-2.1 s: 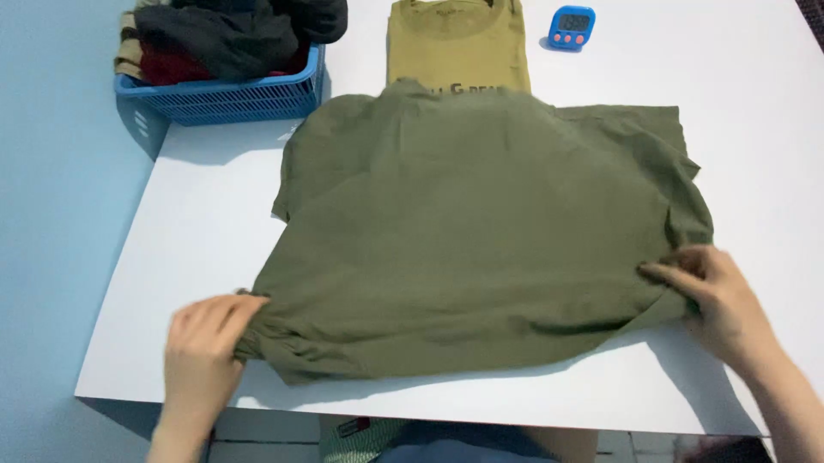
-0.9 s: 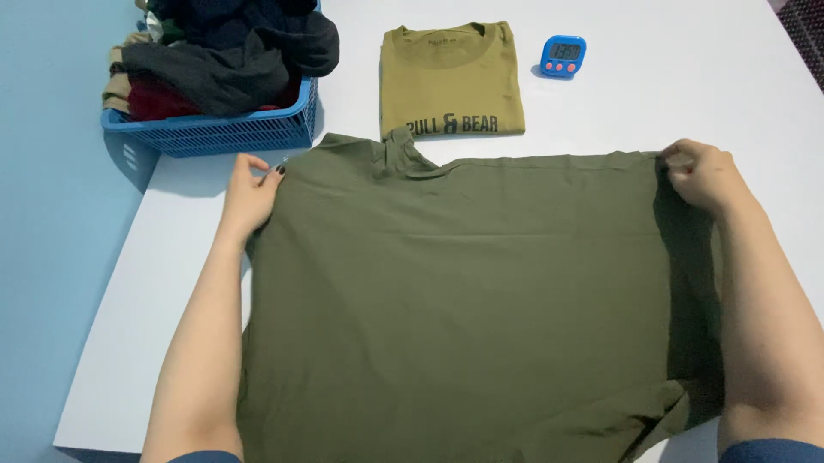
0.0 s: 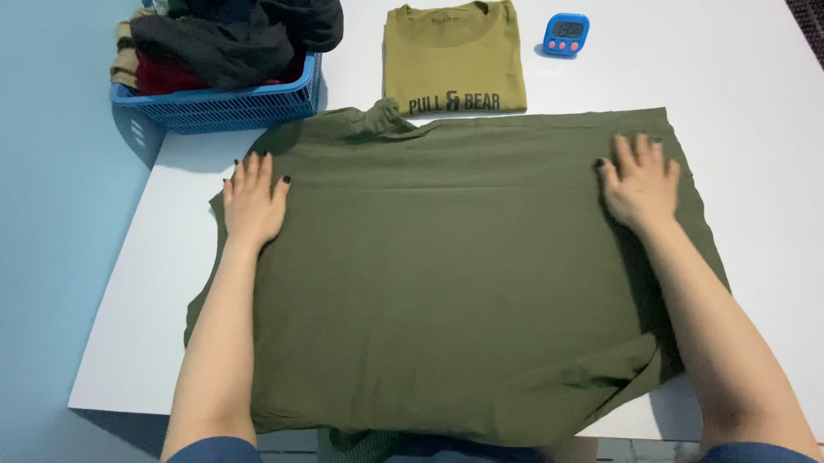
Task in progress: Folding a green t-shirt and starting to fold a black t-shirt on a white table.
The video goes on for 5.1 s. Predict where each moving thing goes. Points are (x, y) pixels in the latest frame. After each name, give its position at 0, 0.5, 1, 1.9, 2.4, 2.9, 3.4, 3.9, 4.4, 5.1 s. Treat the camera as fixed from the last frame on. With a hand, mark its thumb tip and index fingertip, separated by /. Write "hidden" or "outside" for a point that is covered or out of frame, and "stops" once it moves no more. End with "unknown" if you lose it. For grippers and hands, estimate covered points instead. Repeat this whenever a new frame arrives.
left hand: (286, 180)/(269, 154) (245, 170)/(235, 160) (242, 153)/(239, 151) (317, 226)/(294, 189) (210, 306)/(171, 277) (187, 348)/(181, 352) (185, 365)/(179, 352) (434, 372)/(417, 321) (237, 339)/(199, 308) (283, 174)/(286, 159)
right hand: (603, 166)/(619, 136) (669, 148)/(683, 145) (672, 128)/(669, 129) (525, 220)/(549, 180) (710, 322)/(687, 290) (676, 318)/(676, 295) (814, 413)/(787, 397) (462, 370)/(465, 320) (725, 340)/(771, 318) (612, 161)/(609, 149)

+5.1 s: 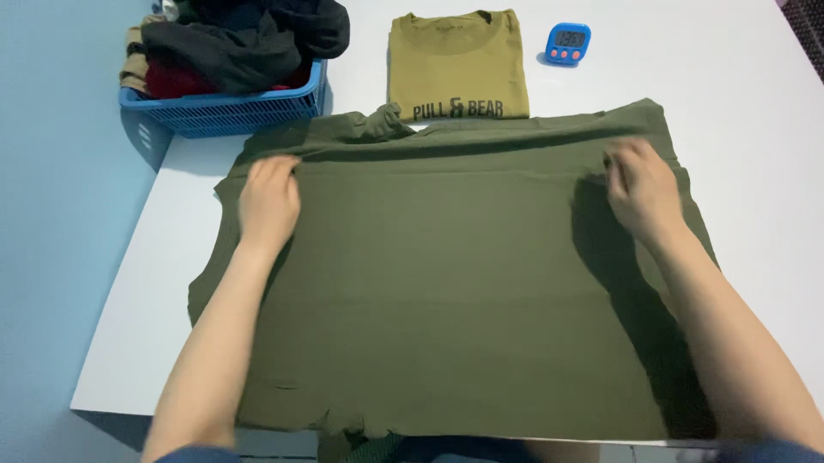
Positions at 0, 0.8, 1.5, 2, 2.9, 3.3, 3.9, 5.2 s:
dark green t-shirt: (461, 269) (458, 263) (457, 260) (457, 260) (457, 260) (457, 260) (460, 261) (457, 212)
left hand: (289, 178)/(292, 163) (313, 114)/(308, 114) (387, 165)/(389, 142) (282, 220)/(261, 183) (262, 330)/(228, 295) (185, 413)/(150, 417) outside (275, 150)/(285, 151)
right hand: (616, 166)/(613, 155) (607, 105)/(611, 106) (464, 177)/(465, 138) (620, 203)/(653, 169) (677, 336)/(718, 297) (715, 436)/(712, 413) (729, 443)/(725, 418) (700, 211)/(687, 208)

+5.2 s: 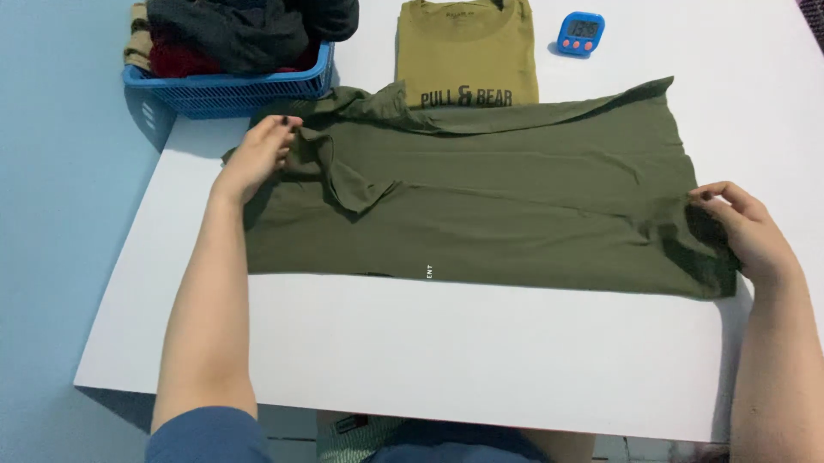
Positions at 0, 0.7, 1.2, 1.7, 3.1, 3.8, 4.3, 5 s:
left hand: (287, 129)/(297, 131) (228, 222)/(222, 241) (214, 228)/(214, 250) (207, 238)/(204, 264) (402, 208)/(400, 200) (449, 250)/(453, 215) (355, 263)/(354, 218) (203, 276)/(191, 278)
right hand: (705, 205)/(693, 202) (703, 248)/(711, 219) (719, 256)/(723, 224) (732, 257)/(732, 231) (680, 217)/(690, 221) (462, 245)/(458, 205) (635, 248)/(663, 210) (711, 304)/(732, 318)

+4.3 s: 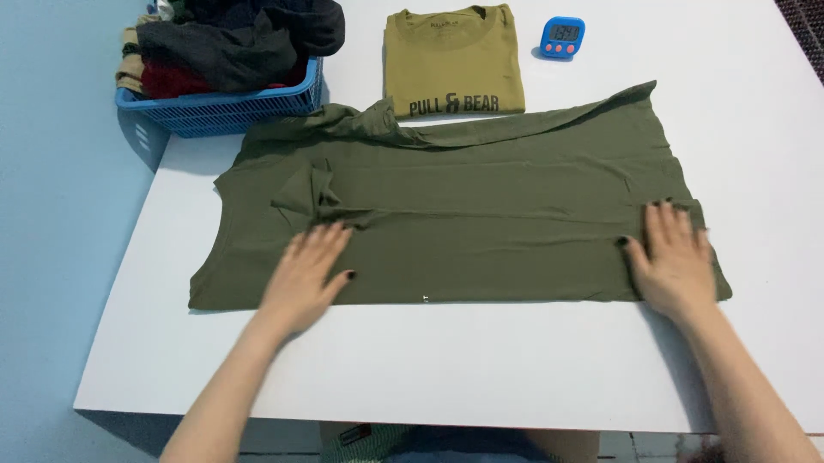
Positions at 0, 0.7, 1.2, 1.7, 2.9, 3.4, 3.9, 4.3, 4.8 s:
dark green t-shirt: (456, 213) (451, 215) (455, 234) stops
left hand: (350, 273)/(345, 228) (197, 295)/(184, 298) (188, 320)/(178, 317) (266, 299)/(238, 262) (292, 182)/(307, 175) (305, 183)/(303, 159) (297, 179)/(298, 176) (303, 197)/(306, 182) (262, 266)/(247, 238)
right hand: (625, 243)/(650, 204) (704, 294)/(725, 306) (719, 305)/(741, 288) (643, 272)/(674, 233) (375, 215)/(369, 199) (357, 235)/(353, 210) (374, 218)/(364, 208) (347, 232)/(336, 207) (309, 228)/(301, 200)

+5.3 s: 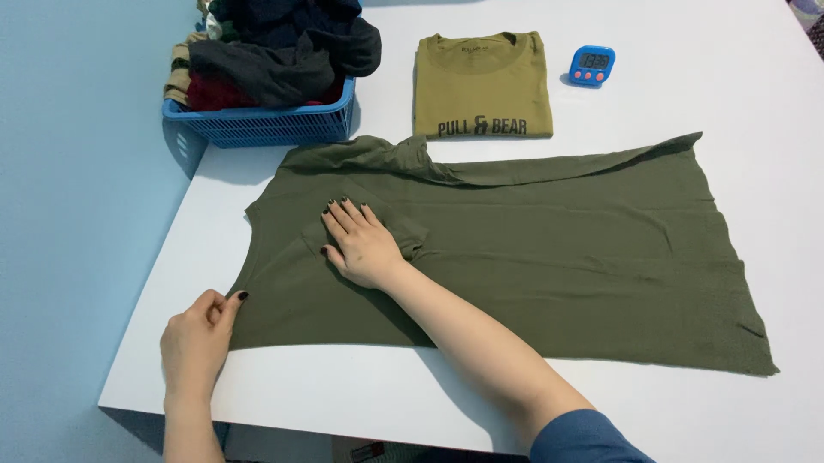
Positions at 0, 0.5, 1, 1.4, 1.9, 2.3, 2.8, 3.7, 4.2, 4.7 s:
dark green t-shirt: (480, 256) (480, 253) (480, 253) (480, 253) (485, 263) (486, 286) (482, 282) (482, 271) (479, 297) (476, 302)
left hand: (239, 302)/(227, 322) (295, 295)/(286, 258) (254, 300)/(224, 278) (246, 309)/(234, 306) (236, 323)/(216, 298) (230, 334)/(208, 310) (362, 186)/(367, 167) (361, 163)/(365, 157) (342, 245)/(344, 233) (307, 263)/(314, 237)
right hand: (327, 248)/(327, 212) (349, 267)/(346, 232) (720, 311)/(744, 281) (748, 340)/(766, 353) (782, 368)/(792, 358) (794, 385)/(807, 358) (663, 182)/(647, 162) (683, 184)/(686, 172) (717, 268)/(713, 253) (714, 300)/(707, 261)

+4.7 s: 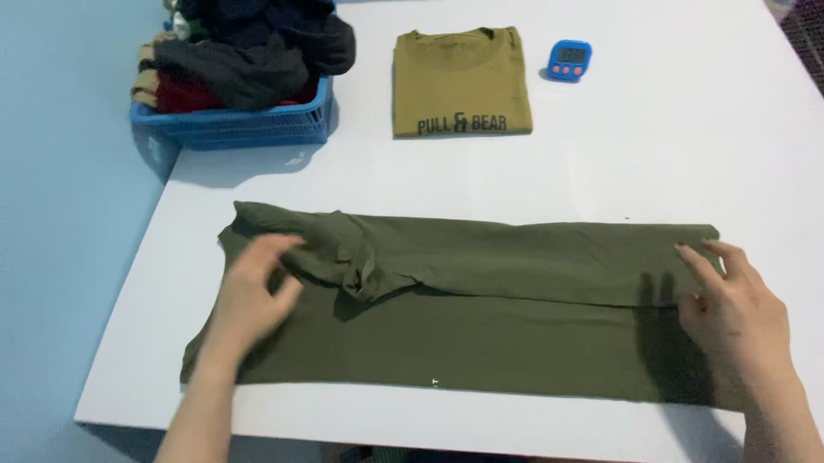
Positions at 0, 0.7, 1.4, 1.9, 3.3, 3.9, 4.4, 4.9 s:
left hand: (286, 269)/(292, 241) (234, 221)/(246, 197) (227, 215)/(240, 204) (235, 212)/(236, 204) (267, 213)/(267, 213) (297, 234)/(298, 210) (300, 252)/(299, 216) (409, 288)/(415, 272)
right hand: (692, 290)/(685, 252) (338, 280)/(336, 236) (345, 264)/(335, 226) (342, 341)/(297, 327) (679, 232)/(682, 229) (660, 241)/(678, 206) (645, 263)/(660, 230) (618, 300)/(616, 288)

